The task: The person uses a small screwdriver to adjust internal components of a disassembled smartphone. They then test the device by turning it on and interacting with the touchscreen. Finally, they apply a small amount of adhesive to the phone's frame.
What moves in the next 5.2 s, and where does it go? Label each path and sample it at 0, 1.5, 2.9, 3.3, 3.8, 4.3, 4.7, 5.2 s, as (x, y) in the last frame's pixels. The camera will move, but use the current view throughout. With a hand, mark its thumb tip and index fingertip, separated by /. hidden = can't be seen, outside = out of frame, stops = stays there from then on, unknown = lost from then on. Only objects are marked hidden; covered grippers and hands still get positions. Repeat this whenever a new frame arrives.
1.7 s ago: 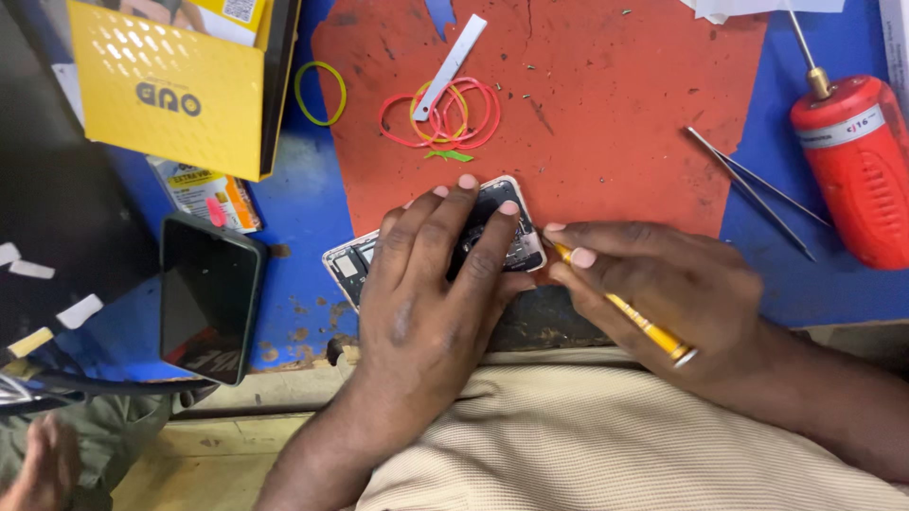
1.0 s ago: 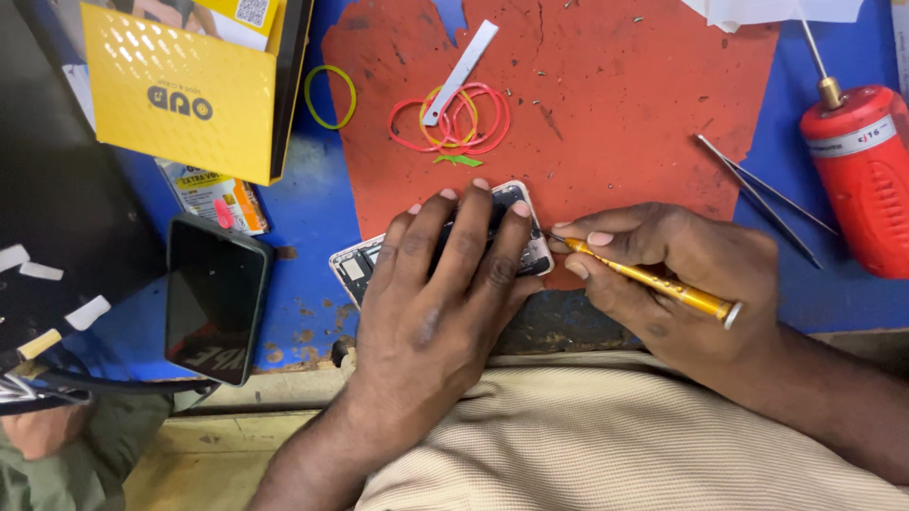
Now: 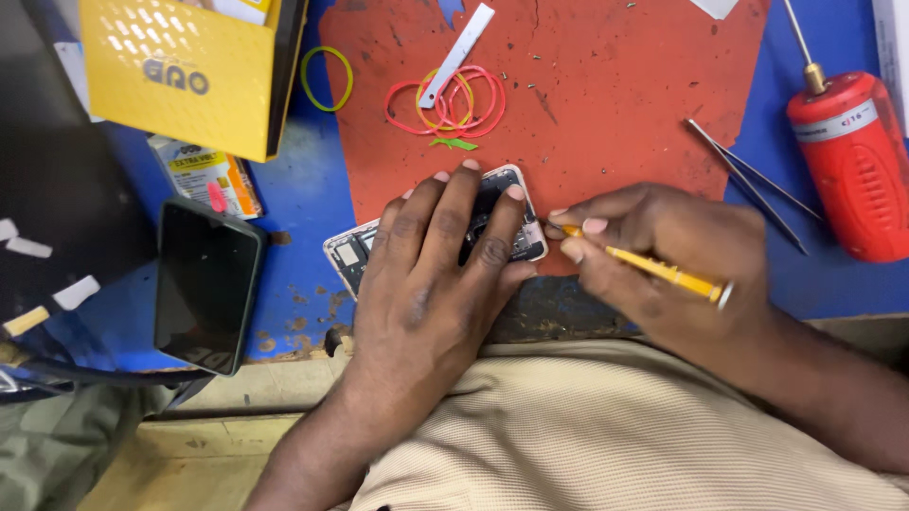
disassembled smartphone: (435, 240) (433, 238) (416, 249) (431, 246) (441, 278) (428, 336) (456, 341) (441, 323)
small gold screwdriver: (639, 261) (642, 246) (733, 216) outside outside (726, 37) (731, 76) (608, 336)
left hand: (529, 272)/(514, 193) (530, 267)/(512, 192) (509, 294)/(491, 212) (453, 301)/(413, 216) (466, 324)/(410, 264) (465, 319)/(420, 248) (509, 328)/(487, 309) (488, 312)/(471, 306)
right hand: (581, 250)/(622, 260) (575, 232)/(622, 244) (681, 225)/(698, 187) (836, 138)/outside outside (719, 76)/(697, 36) (744, 87)/(739, 58) (563, 321)/(624, 330)

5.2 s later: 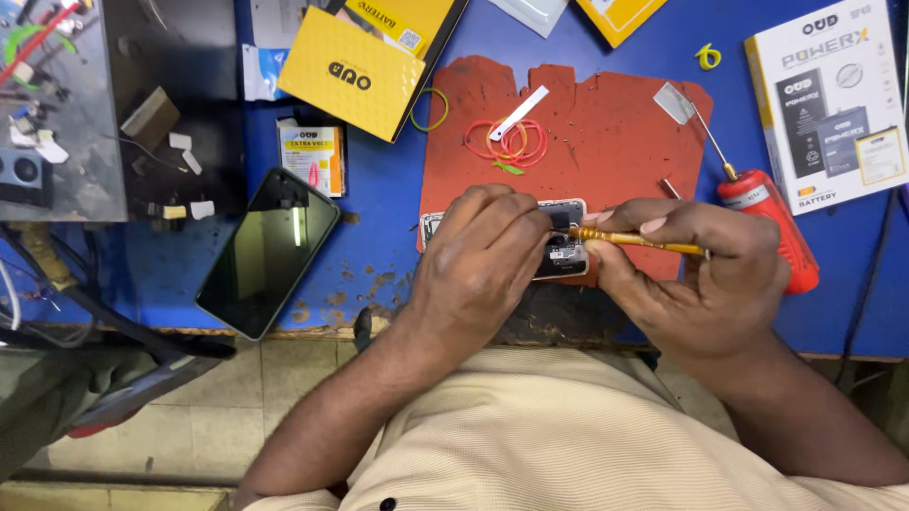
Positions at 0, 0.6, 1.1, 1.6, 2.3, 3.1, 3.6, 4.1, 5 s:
disassembled smartphone: (503, 244) (523, 220) (519, 222) (524, 222) (518, 227) (518, 227) (524, 220) (521, 220) (516, 218)
small gold screwdriver: (636, 240) (651, 197) (651, 193) (651, 192) hidden hidden (682, 175) (669, 246) (612, 266)
left hand: (541, 239)/(545, 219) (551, 246)/(548, 187) (553, 261)/(548, 196) (540, 198)/(543, 159) (599, 126)/(589, 113) (604, 113)/(607, 89) (532, 214)/(528, 205) (554, 239)/(537, 226) (551, 292)/(550, 220)
right hand: (597, 245)/(658, 220) (616, 193)/(661, 181) (619, 194)/(653, 187) (614, 196)/(631, 183) (602, 203)/(625, 181) (599, 199)/(623, 174) (629, 187)/(677, 154) (635, 252)/(710, 226) (591, 275)/(617, 264)

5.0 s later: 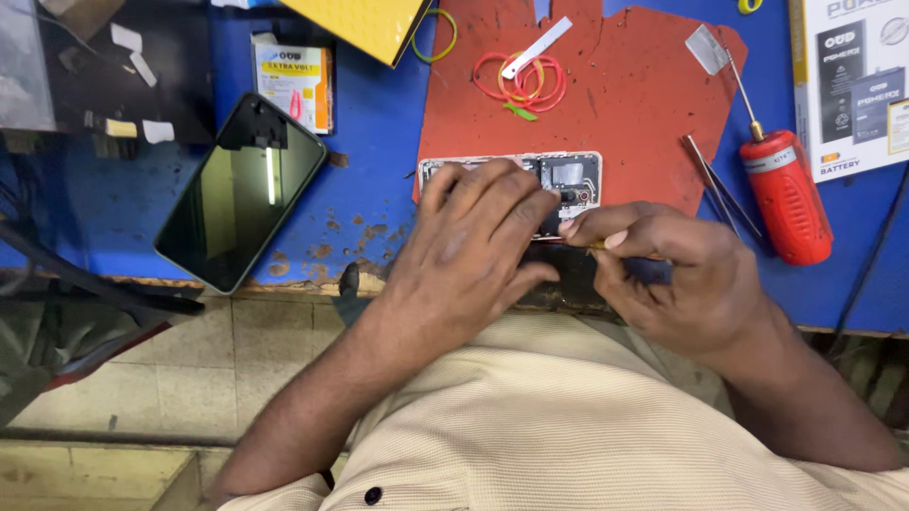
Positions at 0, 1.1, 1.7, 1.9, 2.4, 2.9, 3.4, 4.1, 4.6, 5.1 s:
disassembled smartphone: (510, 197) (509, 200) (521, 199) (529, 195) (535, 197) (537, 192) (542, 190) (540, 186) (558, 202) (558, 202)
small gold screwdriver: (614, 246) hidden (590, 236) (729, 89) (690, 53) (692, 170) (674, 209) (661, 235) (674, 233) hidden
left hand: (548, 275)/(547, 198) (520, 253)/(518, 167) (527, 256)/(531, 172) (530, 255)/(538, 176) (544, 202)/(533, 146) (572, 208)/(568, 192) (565, 208)/(562, 196) (544, 244)/(551, 156) (552, 161)/(571, 110) (615, 63)/(614, 47)
right hand: (590, 256)/(619, 243) (569, 268)/(588, 253) (579, 245)/(601, 231) (664, 113)/(717, 77) (664, 75)/(727, 34) (657, 187)/(736, 143) (630, 216)/(720, 185) (643, 248)/(673, 249) (636, 253)/(665, 242) (644, 265)/(657, 250)

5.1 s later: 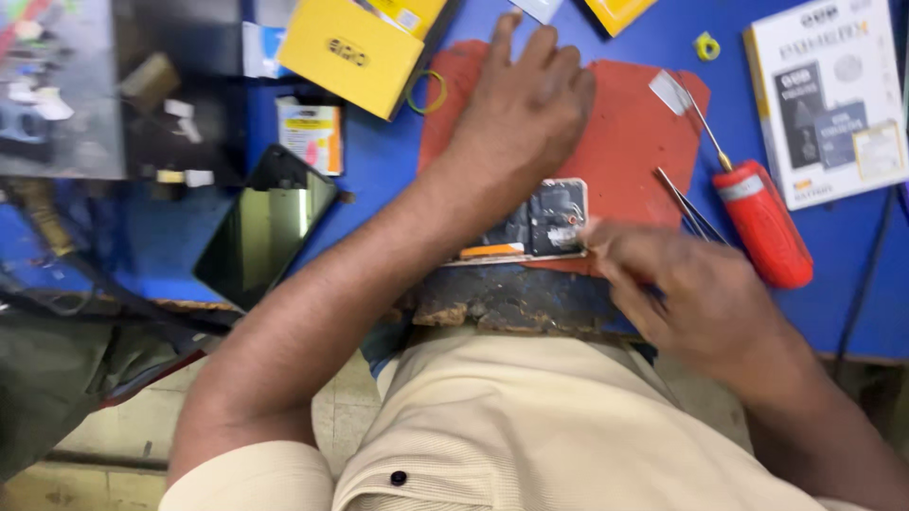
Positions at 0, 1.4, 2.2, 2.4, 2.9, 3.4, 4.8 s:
small gold screwdriver: hidden (656, 240) (651, 222) (663, 196) (656, 182) hidden (641, 177)
left hand: (571, 101)/(569, 89) (517, 207)/(504, 180) (549, 212)/(536, 170) (539, 197)/(528, 145) (494, 166)/(493, 134) (557, 108)/(566, 94) (528, 226)/(516, 214)
right hand: (604, 270)/(613, 256) (624, 244)/(699, 224) (612, 235)/(666, 207) (625, 203)/(662, 174) (623, 189)/(642, 170) (609, 194)/(634, 174) (611, 190)/(645, 155)

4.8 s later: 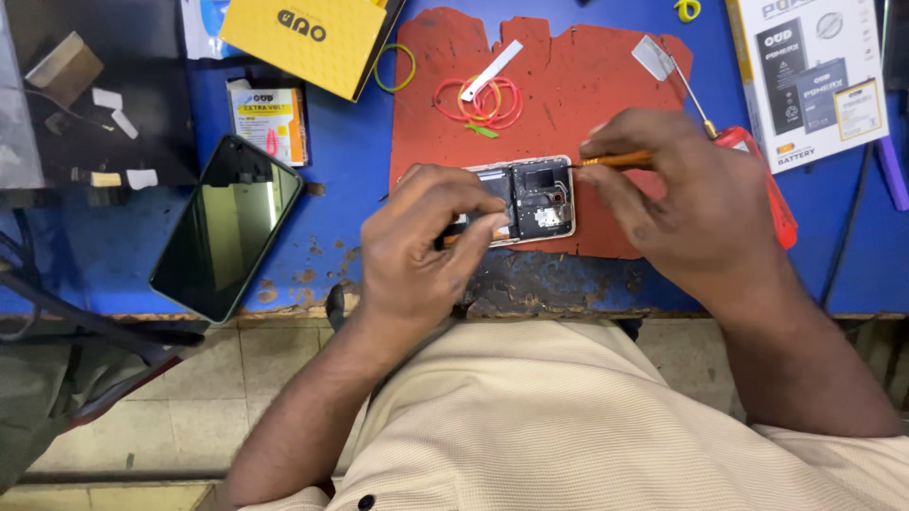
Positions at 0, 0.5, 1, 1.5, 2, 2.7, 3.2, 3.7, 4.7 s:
small gold screwdriver: (622, 159) (629, 224) (602, 211) (554, 218) (537, 217) (571, 205) (601, 194) (605, 242) (617, 217)
left hand: (503, 217)/(489, 205) (518, 229)/(502, 219) (530, 255)/(505, 193) (453, 191)/(448, 167) (548, 55)/(561, 29) (521, 43)/(505, 44) (464, 219)/(440, 215) (508, 236)/(487, 224) (541, 269)/(515, 185)
right hand: (591, 173)/(626, 135) (595, 233)/(665, 203) (567, 224)/(602, 201) (542, 231)/(567, 213) (527, 241)/(545, 224) (526, 241)/(538, 226) (568, 213)/(609, 177) (574, 249)/(644, 225) (590, 221)/(623, 207)

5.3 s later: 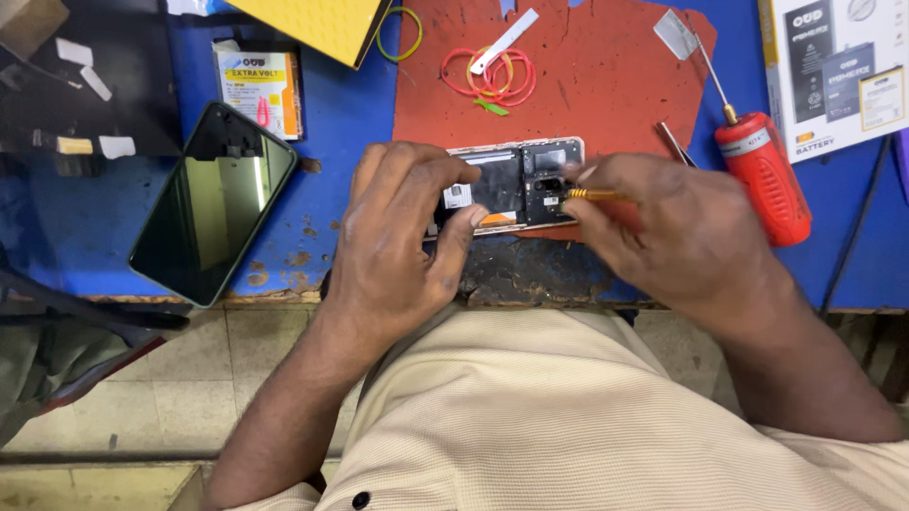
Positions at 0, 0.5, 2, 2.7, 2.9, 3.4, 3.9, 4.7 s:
disassembled smartphone: (493, 189) (494, 195) (471, 199) (439, 166) (449, 165) (480, 181) (500, 176) (546, 156)
small gold screwdriver: (604, 194) hidden (846, 118) (724, 165) (722, 161) (716, 147) (715, 182) (715, 182)
left hand: (480, 211)/(469, 176) (414, 190)/(427, 171) (472, 255)/(448, 158) (440, 182)/(403, 111) (453, 186)/(425, 124) (471, 196)/(463, 164) (496, 220)/(483, 171) (511, 200)/(460, 45)
right hand: (576, 213)/(594, 203) (575, 218)/(586, 195) (805, 135)/(893, 92) (721, 182)/(733, 183) (716, 178)/(729, 181) (711, 167)/(716, 157) (507, 252)/(519, 160) (627, 144)/(528, 110)

